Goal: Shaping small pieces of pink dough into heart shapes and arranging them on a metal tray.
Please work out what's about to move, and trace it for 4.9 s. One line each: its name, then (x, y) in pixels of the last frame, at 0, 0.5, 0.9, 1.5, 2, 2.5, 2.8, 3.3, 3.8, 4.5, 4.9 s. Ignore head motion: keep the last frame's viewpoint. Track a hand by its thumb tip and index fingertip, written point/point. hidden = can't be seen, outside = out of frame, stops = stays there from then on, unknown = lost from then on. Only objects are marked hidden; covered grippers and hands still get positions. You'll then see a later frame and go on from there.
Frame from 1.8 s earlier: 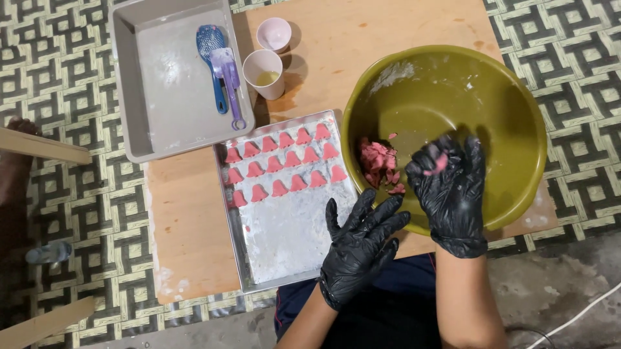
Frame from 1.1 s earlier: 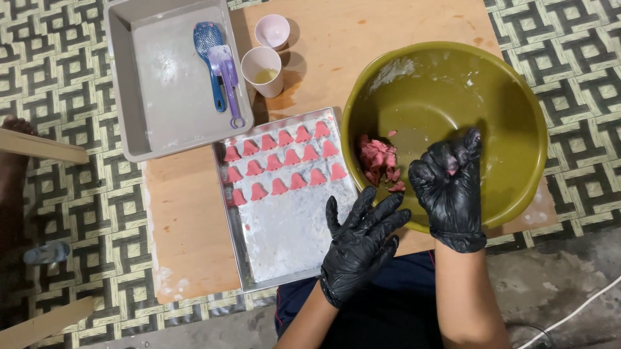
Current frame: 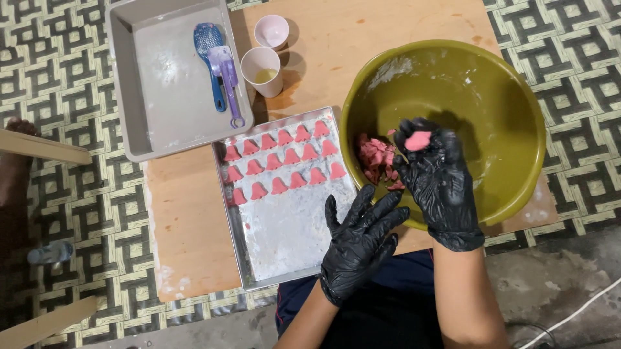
small pink dough piece: (417, 141) (449, 169) (426, 140) (421, 142) (431, 148) (442, 155) (435, 148) (425, 138) (424, 144) (420, 141) (419, 142)
right hand: (451, 132)/(422, 124) (468, 133)/(462, 170) (451, 134)/(427, 121) (452, 131)/(429, 127) (474, 131)/(462, 165) (467, 134)/(438, 129) (477, 133)/(465, 165) (431, 141)/(423, 124) (433, 143)/(423, 132) (414, 145)/(412, 137) (407, 149)/(408, 140)

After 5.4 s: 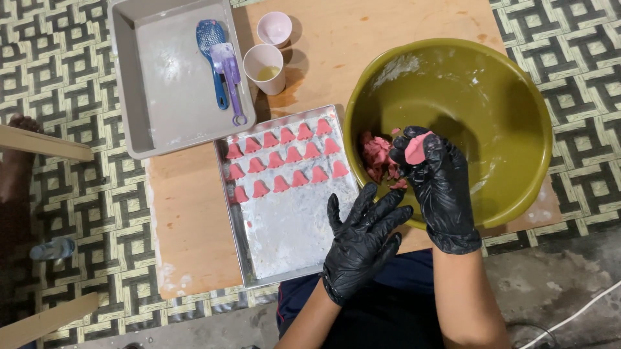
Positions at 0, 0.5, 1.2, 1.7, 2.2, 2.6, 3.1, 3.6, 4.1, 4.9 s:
small pink dough piece: (416, 148) (416, 139) (430, 136) (434, 133) (423, 133) (420, 134) (419, 134) (422, 133) (425, 133) (422, 128)
metal bell-shaped cookie cutter: hidden hidden (348, 215) (345, 213) (416, 152) (418, 138) (418, 136) (420, 136) (422, 135) (418, 129)
left hand: (398, 235)/(411, 209) (388, 235)/(398, 210) (351, 236)/(349, 208) (350, 233)/(346, 202) (421, 160)/(415, 119) (422, 149)/(419, 115) (422, 151)/(415, 112) (424, 148)/(419, 119) (423, 152)/(423, 109) (419, 142)/(420, 105)
right hand: (423, 140)/(415, 138) (426, 136)/(423, 132) (457, 133)/(440, 122) (432, 138)/(436, 123) (458, 130)/(430, 119) (448, 133)/(428, 119) (451, 133)/(431, 128) (455, 130)/(435, 132) (462, 126)/(441, 130) (449, 122)/(425, 113)

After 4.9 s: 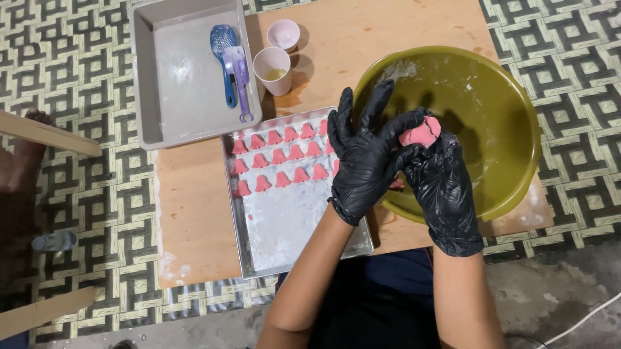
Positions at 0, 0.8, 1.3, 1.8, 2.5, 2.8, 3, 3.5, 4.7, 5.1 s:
small pink dough piece: (421, 133) (406, 141) (408, 141) (410, 141) (411, 140) (413, 142) (413, 142) (419, 147) stops
metal bell-shaped cookie cutter: (417, 134) (404, 142) (407, 142) (409, 143) (410, 142) (412, 144) (412, 144) (418, 148) stops
left hand: (418, 147)/(419, 112) (405, 153)/(404, 121) (411, 157)/(405, 122) (415, 154)/(407, 121) (414, 154)/(409, 121) (417, 155)/(410, 122) (415, 155)/(409, 124) (421, 159)/(416, 128) (422, 163)/(418, 128) (421, 159)/(425, 131)
right hand: (446, 128)/(424, 120) (424, 145)/(424, 135) (431, 139)/(423, 127) (440, 152)/(417, 134) (423, 156)/(425, 135) (426, 155)/(429, 134) (427, 153)/(428, 133) (422, 156)/(430, 141) (423, 152)/(431, 131) (419, 150)/(430, 135)

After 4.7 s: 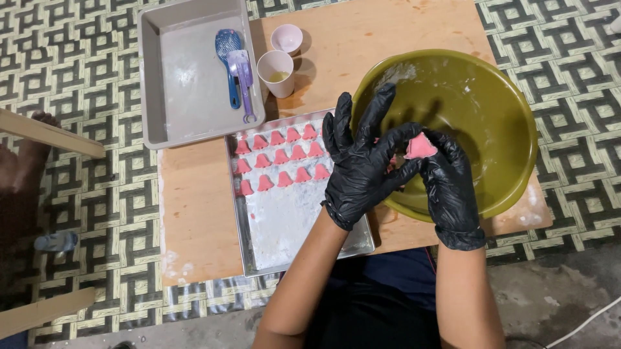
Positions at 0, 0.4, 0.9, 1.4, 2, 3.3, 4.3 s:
small pink dough piece: (420, 147) (420, 146) (425, 138) (426, 141) hidden (423, 143) (366, 166)
metal bell-shaped cookie cutter: (419, 148) (417, 148) hidden hidden hidden (352, 224) hidden
left hand: (421, 160)/(418, 125) (421, 156)/(425, 129) (420, 138)/(423, 123) (420, 143)/(431, 121) (421, 148)/(427, 125) (361, 238)/(344, 205) (355, 179)/(348, 155)
right hand: (423, 151)/(430, 130) (418, 148)/(429, 133) (417, 146)/(425, 133) (416, 150)/(423, 131) (410, 147)/(415, 131) (454, 144)/(435, 129) (402, 169)/(380, 145)

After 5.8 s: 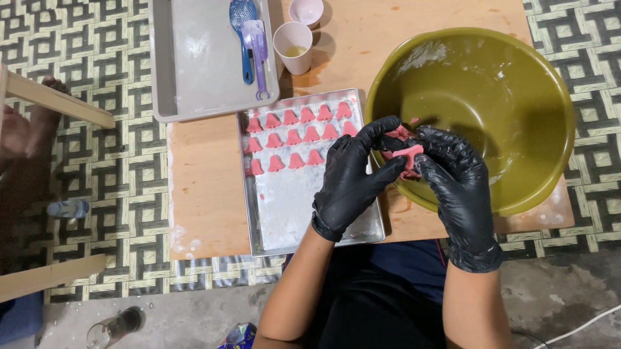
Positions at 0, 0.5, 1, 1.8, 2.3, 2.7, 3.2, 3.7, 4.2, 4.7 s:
small pink dough piece: (408, 155) (398, 159) (312, 197) (255, 193) (256, 191) (263, 191) stops
heap of pink dough scraps: (400, 139) (400, 139) (400, 139) (400, 139) (400, 139) (400, 139) (409, 141) (404, 136) (405, 131) (407, 125)
left hand: (402, 162)/(392, 124) (394, 168)/(387, 129) (264, 190)/(251, 168) (249, 197)/(235, 184) (245, 196)/(235, 183) (255, 192)/(240, 174) (405, 172)/(413, 162) (408, 180)/(409, 164) (408, 182)/(413, 166) (402, 187)/(411, 172)
right hand: (421, 158)/(429, 133) (410, 161)/(418, 138) (311, 199)/(316, 178) (257, 195)/(252, 182) (260, 188)/(256, 175) (304, 187)/(302, 159) (399, 134)/(399, 115) (402, 119)/(405, 108) (391, 133)/(393, 112) (414, 129)/(400, 138)

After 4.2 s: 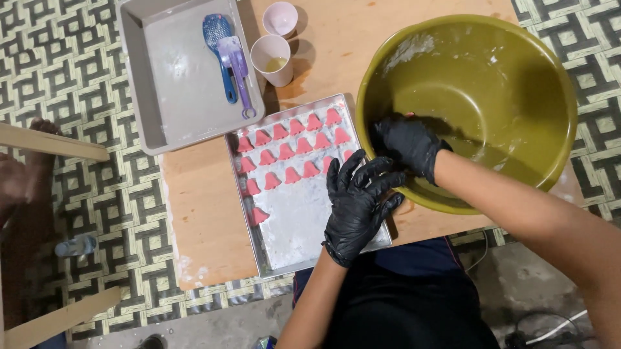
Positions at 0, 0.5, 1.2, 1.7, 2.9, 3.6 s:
heap of pink dough scraps: (395, 137) (393, 136) (407, 159) (395, 124) (395, 154) (384, 155)
right hand: (382, 138)/(381, 116) (400, 141)/(388, 150) (404, 181)/(400, 162) (388, 134)/(385, 125) (396, 162)/(400, 148) (383, 156)/(396, 161)

